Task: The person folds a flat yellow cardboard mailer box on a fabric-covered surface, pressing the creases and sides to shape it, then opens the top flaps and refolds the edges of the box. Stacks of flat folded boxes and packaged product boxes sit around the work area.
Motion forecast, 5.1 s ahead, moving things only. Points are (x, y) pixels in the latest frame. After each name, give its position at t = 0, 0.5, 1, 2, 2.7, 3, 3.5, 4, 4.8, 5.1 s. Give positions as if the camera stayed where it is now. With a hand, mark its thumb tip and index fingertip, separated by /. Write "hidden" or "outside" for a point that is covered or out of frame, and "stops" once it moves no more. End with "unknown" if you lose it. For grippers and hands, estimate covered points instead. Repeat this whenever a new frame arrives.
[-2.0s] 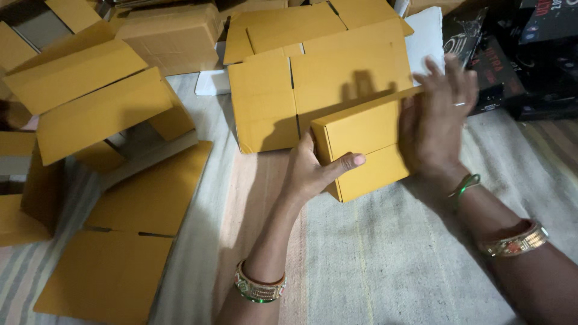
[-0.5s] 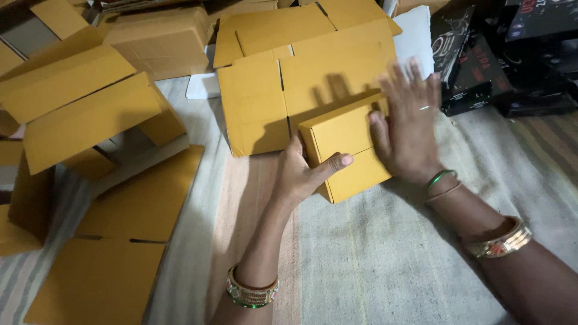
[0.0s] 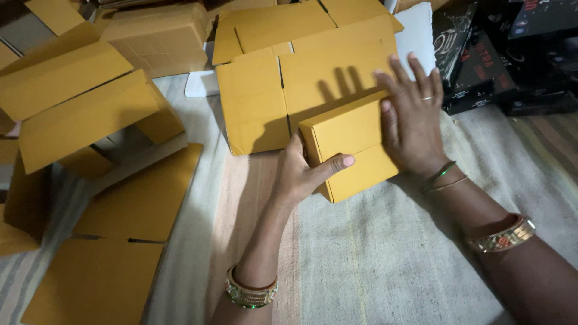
small closed yellow cardboard box: (367, 144) (377, 129) (414, 156) (373, 140) (359, 141) (360, 141) (372, 135) stops
left hand: (349, 158)/(328, 129) (360, 168)/(330, 124) (365, 192)/(364, 151) (345, 158)/(320, 123) (415, 175)/(413, 81) (416, 170)/(410, 79) (371, 183)/(340, 94) (340, 154)/(290, 102) (333, 148)/(322, 131) (334, 146)/(322, 130)
right hand: (388, 102)/(380, 75) (459, 64)/(459, 46) (377, 146)/(378, 149) (448, 93)/(420, 71) (429, 85)/(409, 85) (422, 88)/(407, 87) (421, 83)/(407, 87) (428, 82)/(410, 88) (337, 148)/(324, 112) (375, 114)/(369, 80)

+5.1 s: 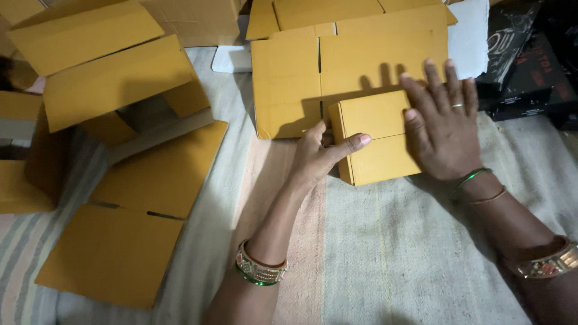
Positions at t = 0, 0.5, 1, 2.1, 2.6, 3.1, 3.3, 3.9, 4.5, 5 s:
small closed yellow cardboard box: (406, 134) (408, 132) (405, 132) (406, 131) (405, 133) (428, 118) (434, 143) (432, 149) (435, 147) (434, 141)
left hand: (364, 141)/(350, 123) (363, 141)/(349, 123) (360, 140)/(347, 124) (360, 140)/(348, 124) (363, 143)/(346, 126) (385, 163)/(369, 112) (382, 179)/(390, 133) (381, 180)/(398, 140) (375, 182)/(389, 136) (373, 179)/(384, 132)
right hand: (412, 111)/(409, 75) (419, 113)/(425, 73) (370, 144)/(364, 101) (368, 149)/(362, 108) (416, 110)/(415, 74) (515, 89)/(526, 56) (465, 107)/(443, 112) (471, 102)/(451, 115) (440, 117)/(417, 124) (447, 113)/(419, 120)

